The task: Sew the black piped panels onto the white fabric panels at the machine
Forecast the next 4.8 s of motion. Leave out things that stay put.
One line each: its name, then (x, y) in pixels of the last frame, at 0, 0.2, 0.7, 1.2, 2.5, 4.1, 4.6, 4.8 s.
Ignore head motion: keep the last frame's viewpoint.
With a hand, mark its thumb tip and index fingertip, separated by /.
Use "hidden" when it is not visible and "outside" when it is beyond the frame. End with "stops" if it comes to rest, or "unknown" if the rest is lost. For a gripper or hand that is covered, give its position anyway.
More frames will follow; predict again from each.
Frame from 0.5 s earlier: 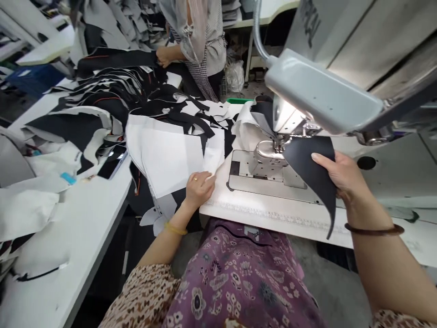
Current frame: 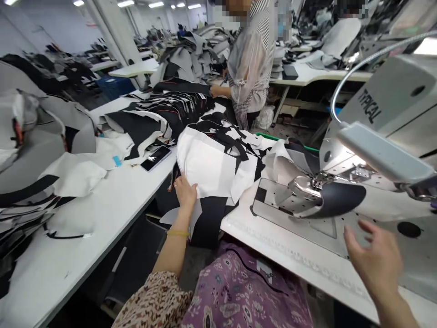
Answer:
long white and black fabric panel: (208, 171) (208, 171) (256, 218) (282, 258) (299, 232) (336, 245) (341, 246) (346, 248)
left hand: (195, 184)/(185, 173) (200, 182)/(190, 171) (230, 197)/(231, 194) (254, 205)/(249, 210) (303, 174)/(300, 178) (301, 198)/(312, 196) (300, 200)/(313, 198) (303, 197)/(314, 195)
right hand: (347, 226)/(357, 219) (315, 243)/(317, 236) (297, 263)/(296, 260) (331, 270)/(328, 258) (303, 189)/(307, 201) (333, 176)/(332, 186) unknown

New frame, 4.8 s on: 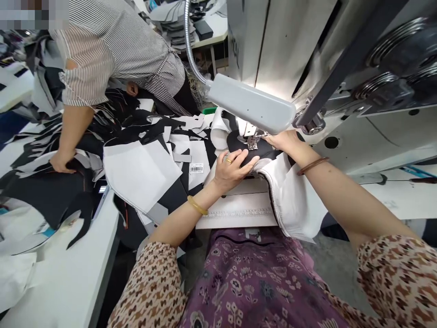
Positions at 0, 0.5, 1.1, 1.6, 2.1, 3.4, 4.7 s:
long white and black fabric panel: (290, 193) (279, 186) (304, 176) (309, 176) (306, 172) (299, 166) (324, 184)
left hand: (248, 165)/(255, 158) (246, 169)/(255, 157) (249, 172)/(254, 168) (252, 159)/(254, 163) (251, 164)/(257, 163) (250, 165)/(258, 163) (254, 162)/(255, 161)

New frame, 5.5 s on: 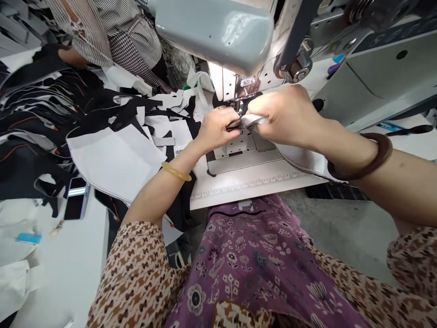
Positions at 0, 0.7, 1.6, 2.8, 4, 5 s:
long white and black fabric panel: (300, 146) (289, 133) (289, 138) (308, 162) (333, 125) (339, 127)
left hand: (239, 125)/(234, 130) (237, 133)/(245, 131) (236, 139)/(243, 136) (243, 129)/(237, 137) (237, 132)/(242, 129) (238, 136)/(243, 135)
right hand: (261, 120)/(264, 124) (263, 142)/(264, 151) (252, 146)/(250, 155) (266, 157)/(270, 151) (268, 143)/(266, 152) (253, 148)/(253, 156)

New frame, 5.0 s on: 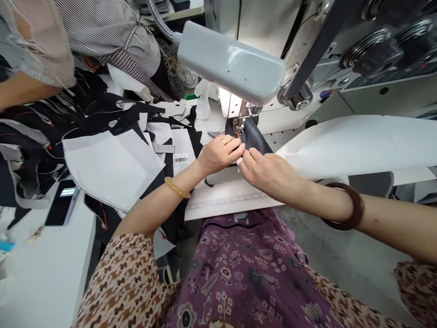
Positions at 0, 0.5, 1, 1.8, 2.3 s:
long white and black fabric panel: (335, 150) (334, 139) (340, 127) (331, 154) (326, 153)
left hand: (239, 150)/(244, 149) (237, 141)/(241, 140) (237, 138)/(234, 141) (241, 146)/(244, 143) (238, 143)/(241, 140)
right hand: (254, 164)/(253, 170) (256, 153)/(254, 162) (257, 138)/(254, 146) (251, 158)/(246, 160) (243, 156)/(239, 148)

